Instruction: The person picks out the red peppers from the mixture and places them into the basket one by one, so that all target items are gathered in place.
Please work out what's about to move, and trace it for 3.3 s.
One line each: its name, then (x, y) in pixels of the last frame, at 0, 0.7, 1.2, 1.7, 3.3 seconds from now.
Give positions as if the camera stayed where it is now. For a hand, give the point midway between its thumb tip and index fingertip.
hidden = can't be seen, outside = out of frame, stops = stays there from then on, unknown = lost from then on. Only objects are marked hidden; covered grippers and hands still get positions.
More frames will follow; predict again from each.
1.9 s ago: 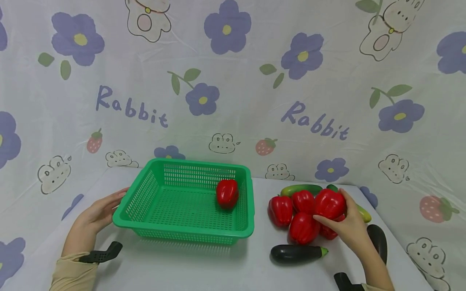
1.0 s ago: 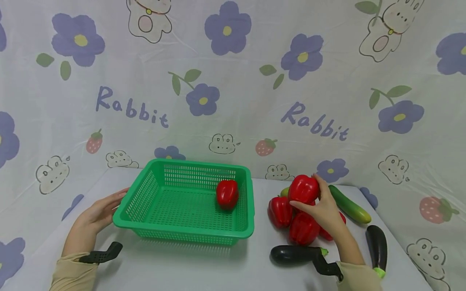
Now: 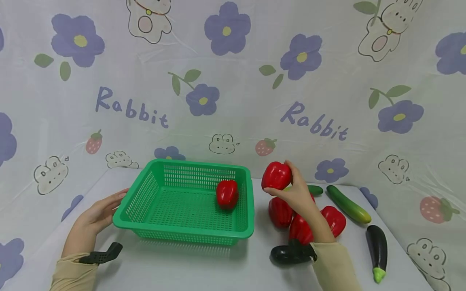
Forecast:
red bell pepper: (277, 177) (260, 170) (247, 164) (236, 159) (212, 167)
right hand: (276, 172) (261, 166) (250, 161) (240, 157) (217, 164)

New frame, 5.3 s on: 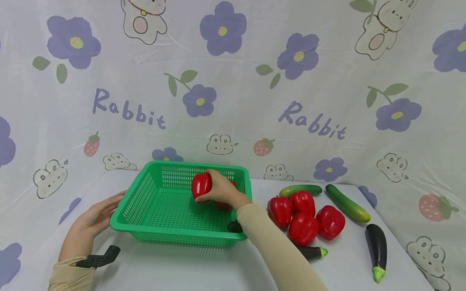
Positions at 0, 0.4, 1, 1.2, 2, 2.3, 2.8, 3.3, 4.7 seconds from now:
red bell pepper: (202, 186) (202, 189) (202, 192) (202, 194) stops
right hand: (208, 181) (208, 184) (208, 186) (208, 186) (208, 186) (208, 185) (209, 177) (213, 169) (252, 168)

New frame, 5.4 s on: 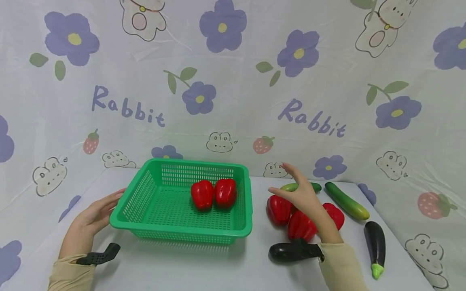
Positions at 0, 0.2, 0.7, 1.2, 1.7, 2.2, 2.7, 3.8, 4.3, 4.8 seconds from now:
red bell pepper: (331, 218) (331, 218) (331, 218) (331, 218) (331, 218) (331, 218) (331, 218) (330, 218) (333, 208) (328, 197)
right hand: (277, 173) (283, 176) (302, 184) (314, 191) (319, 200) (325, 203) (326, 209) (326, 210) (329, 201) (325, 192)

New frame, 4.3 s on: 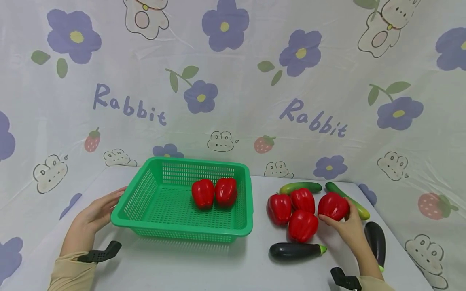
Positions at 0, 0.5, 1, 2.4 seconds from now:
red bell pepper: (333, 208) (329, 197) (314, 188) (267, 166)
right hand: (329, 201) (325, 192) (312, 183) (269, 164)

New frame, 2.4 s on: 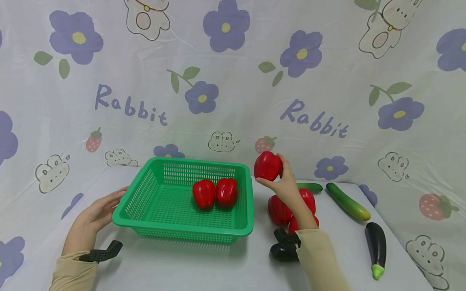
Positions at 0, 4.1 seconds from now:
red bell pepper: (268, 167) (186, 174)
right hand: (270, 164) (193, 172)

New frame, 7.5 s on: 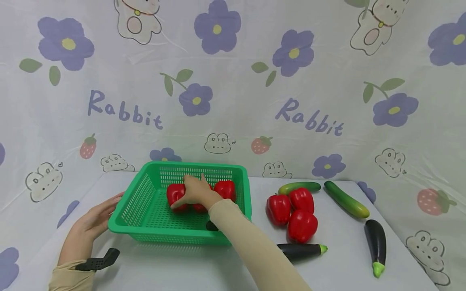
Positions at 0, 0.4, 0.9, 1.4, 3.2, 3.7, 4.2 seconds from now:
right hand: (187, 186) (189, 180) (194, 174) (204, 172) (279, 192) (293, 203) (296, 212)

